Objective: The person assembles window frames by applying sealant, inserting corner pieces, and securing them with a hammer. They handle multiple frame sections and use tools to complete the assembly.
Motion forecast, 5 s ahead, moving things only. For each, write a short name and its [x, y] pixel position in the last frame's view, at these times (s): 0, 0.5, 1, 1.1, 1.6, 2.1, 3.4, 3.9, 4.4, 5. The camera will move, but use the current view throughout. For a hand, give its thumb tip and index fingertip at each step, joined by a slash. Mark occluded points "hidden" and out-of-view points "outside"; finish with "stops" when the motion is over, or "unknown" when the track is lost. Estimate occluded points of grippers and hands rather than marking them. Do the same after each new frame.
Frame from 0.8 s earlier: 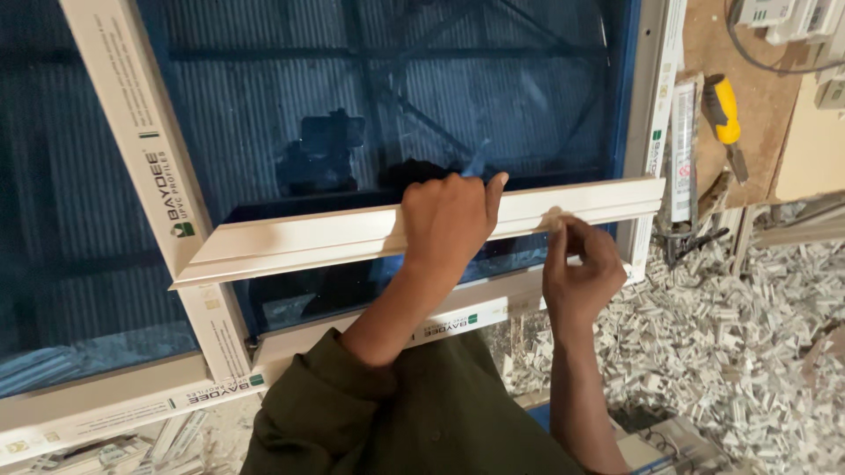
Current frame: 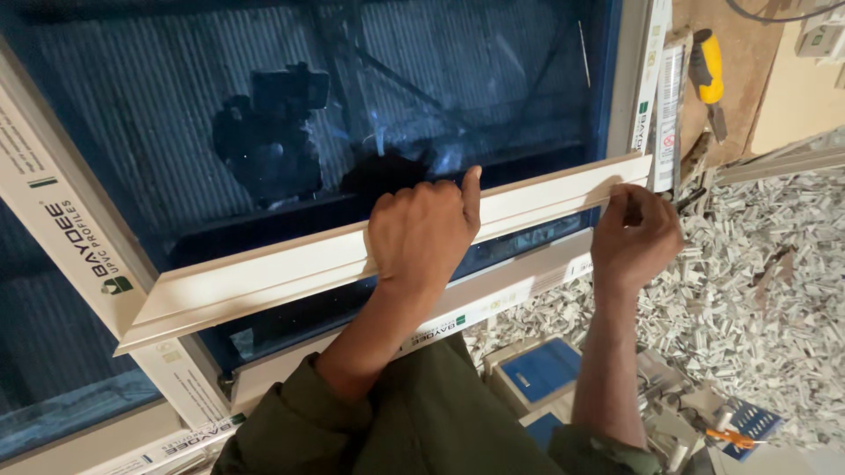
white mitred uPVC profile strip: [393, 248] [393, 258] [396, 251] [405, 251] [445, 213] [426, 225] [298, 275] [301, 280] [301, 272] [315, 244]
yellow-handled chisel: [710, 87] [710, 87] [710, 87] [710, 87] [710, 87] [710, 87] [693, 236] [622, 262] [617, 274] [503, 308]
left hand: [475, 175]/[441, 218] [476, 178]/[442, 222] [482, 191]/[447, 229] [489, 198]/[453, 230] [576, 300]/[574, 248] [571, 266]/[571, 217] [272, 414]/[209, 402] [115, 464]/[163, 389] [120, 462]/[164, 372] [158, 414]/[194, 340]
right hand: [619, 193]/[616, 200] [531, 234]/[528, 227] [688, 233]/[683, 226] [681, 249]/[680, 244] [637, 247]/[646, 237] [708, 226]/[714, 214] [698, 276]/[697, 235] [646, 296]/[614, 264] [649, 309]/[611, 292] [525, 347]/[481, 338]

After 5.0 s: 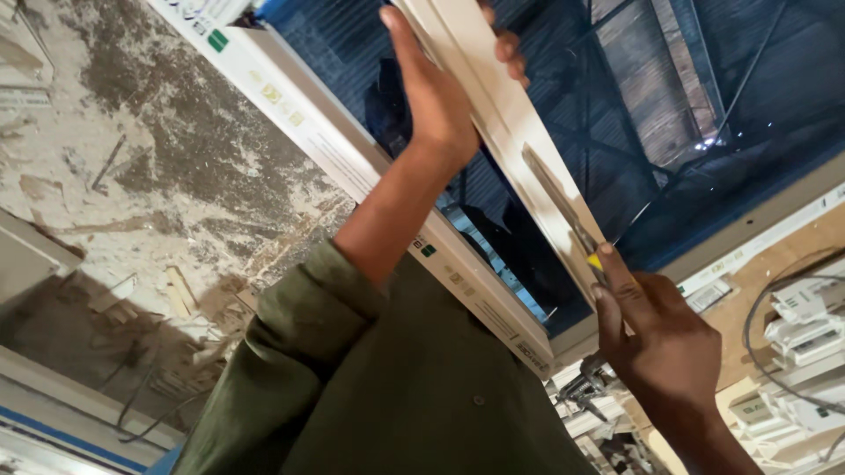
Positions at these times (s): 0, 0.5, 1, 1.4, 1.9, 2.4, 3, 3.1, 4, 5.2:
white mitred uPVC profile strip: [495, 116] [534, 142] [561, 160] [542, 147] [484, 92] [534, 163] [534, 163] [534, 163] [534, 163] [431, 86]
yellow-handled chisel: [597, 263] [562, 192] [547, 109] [651, 160] [615, 269] [601, 319] [553, 325] [556, 326] [557, 341] [623, 365]
left hand: [376, 20]/[481, 24] [435, 74]/[536, 76] [482, 112]/[535, 94] [454, 95]/[552, 101] [422, 55]/[523, 48] [606, 229]/[588, 174] [655, 272]/[650, 285] [669, 278]/[665, 290] [499, 237]/[506, 219] outside
right hand: [600, 292]/[604, 247] [568, 229]/[569, 172] [549, 154]/[554, 87] [638, 197]/[637, 162] [650, 289]/[602, 253] [632, 345]/[606, 306] [577, 353]/[561, 317] [580, 354]/[561, 319] [570, 382]/[566, 325] [636, 396]/[631, 363]

